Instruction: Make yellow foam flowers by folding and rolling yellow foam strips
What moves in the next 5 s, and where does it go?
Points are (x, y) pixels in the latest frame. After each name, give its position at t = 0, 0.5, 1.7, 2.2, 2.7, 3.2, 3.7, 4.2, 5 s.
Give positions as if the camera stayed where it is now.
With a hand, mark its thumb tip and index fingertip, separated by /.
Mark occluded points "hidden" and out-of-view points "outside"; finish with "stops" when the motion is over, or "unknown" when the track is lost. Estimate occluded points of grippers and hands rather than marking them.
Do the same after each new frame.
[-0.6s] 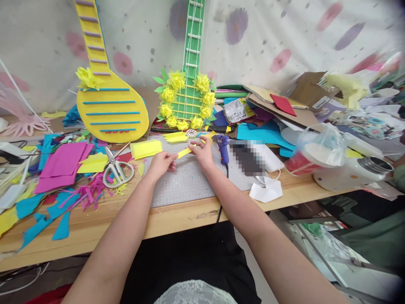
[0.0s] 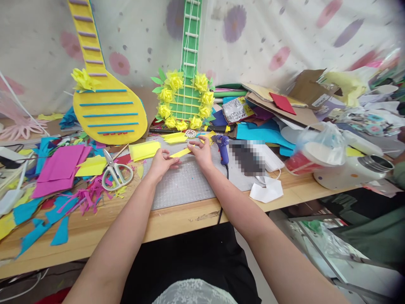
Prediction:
folded yellow foam strip: (182, 153) (173, 145) (176, 140) stops
thin yellow foam sheet: (145, 150) (145, 150) (151, 149) (182, 154) (176, 156) stops
left hand: (180, 158)/(169, 153) (167, 147)/(157, 144) (146, 150)/(148, 146) (178, 158)/(181, 154) (170, 160)/(169, 153) (168, 154)/(163, 148) (168, 152)/(163, 145) (169, 152)/(164, 145) (169, 152)/(168, 150)
right hand: (188, 144)/(198, 138) (192, 141)/(200, 138) (191, 149)/(192, 145) (186, 160)/(180, 145) (190, 157)/(188, 151) (190, 153)/(191, 146) (190, 150)/(190, 142) (190, 150)/(190, 143) (190, 150)/(189, 147)

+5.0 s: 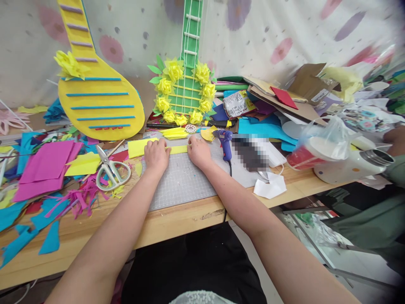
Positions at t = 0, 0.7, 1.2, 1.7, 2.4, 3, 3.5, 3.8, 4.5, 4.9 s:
left hand: (169, 148)/(167, 146) (177, 151)/(170, 148) (174, 151)/(169, 148) (174, 152)/(169, 149) (163, 150)/(165, 145) (171, 152)/(169, 144) (175, 151)/(170, 145) (174, 147)/(169, 144) (169, 152)/(167, 145) (173, 157)/(174, 154)
right hand: (190, 146)/(189, 143) (181, 148)/(188, 145) (182, 150)/(189, 145) (190, 148)/(184, 144) (188, 153)/(179, 146) (186, 151)/(178, 145) (185, 152)/(179, 145) (188, 149)/(183, 149) (184, 156)/(181, 158) (182, 154)/(182, 155)

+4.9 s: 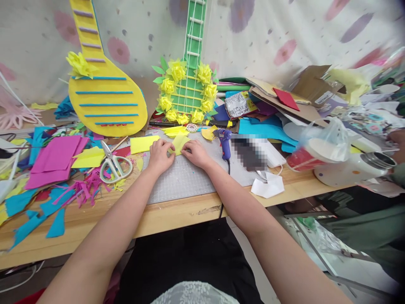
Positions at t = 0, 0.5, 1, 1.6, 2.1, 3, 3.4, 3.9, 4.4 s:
right hand: (182, 151)/(182, 153) (182, 150)/(183, 152) (181, 151)/(184, 152) (182, 150)/(184, 151) (187, 147)/(186, 142) (185, 151)/(185, 143) (186, 152)/(184, 152) (185, 152)/(181, 152) (185, 154)/(179, 150)

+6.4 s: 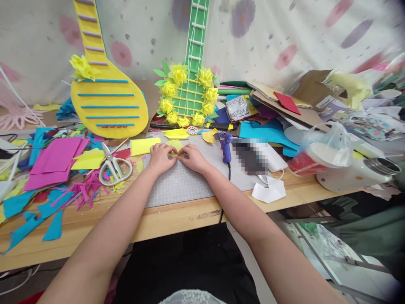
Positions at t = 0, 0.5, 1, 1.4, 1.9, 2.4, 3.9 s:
left hand: (176, 157)/(176, 155) (172, 155)/(176, 154) (170, 155)/(177, 154) (164, 156)/(175, 148) (170, 156)/(174, 150) (180, 159)/(180, 153) (170, 156)/(171, 156)
right hand: (180, 157)/(178, 156) (180, 158)/(177, 155) (179, 158)/(178, 155) (178, 159)/(177, 154) (191, 151)/(184, 151) (183, 155)/(182, 152) (178, 154)/(180, 155)

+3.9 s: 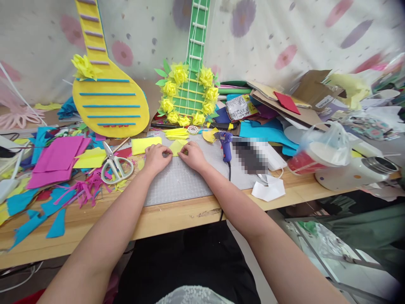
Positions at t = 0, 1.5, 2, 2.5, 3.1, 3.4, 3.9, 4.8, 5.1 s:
left hand: (170, 155)/(171, 156) (175, 154)/(175, 154) (178, 154)/(175, 154) (162, 155)/(171, 148) (171, 157)/(178, 156) (177, 155)/(177, 155) (176, 154)/(180, 149) stops
right hand: (179, 153)/(181, 154) (179, 154)/(180, 153) (185, 154)/(182, 153) (187, 150)/(183, 146) (194, 152)/(186, 145) (192, 152)/(185, 145) (187, 154)/(183, 151) stops

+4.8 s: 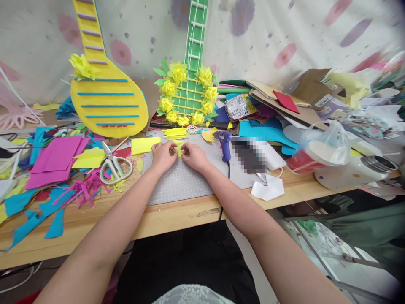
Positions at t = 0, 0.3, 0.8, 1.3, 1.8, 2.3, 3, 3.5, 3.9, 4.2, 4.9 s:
left hand: (176, 152)/(177, 148) (176, 153)/(176, 150) (176, 153)/(177, 153) (179, 154)/(177, 154) (173, 154)/(178, 153) (163, 153)/(174, 146) (168, 156)/(176, 149) (171, 153)/(174, 145) (173, 156)/(176, 147) (173, 152)/(175, 147) (172, 152)/(174, 147)
right hand: (184, 155)/(181, 151) (185, 154)/(181, 154) (183, 154)/(181, 153) (184, 156)/(181, 154) (184, 158)/(181, 154) (189, 151)/(183, 150) (194, 152)/(186, 151) (187, 155)/(181, 152) (191, 153)/(184, 149) (186, 151)/(185, 149) (187, 152)/(184, 147)

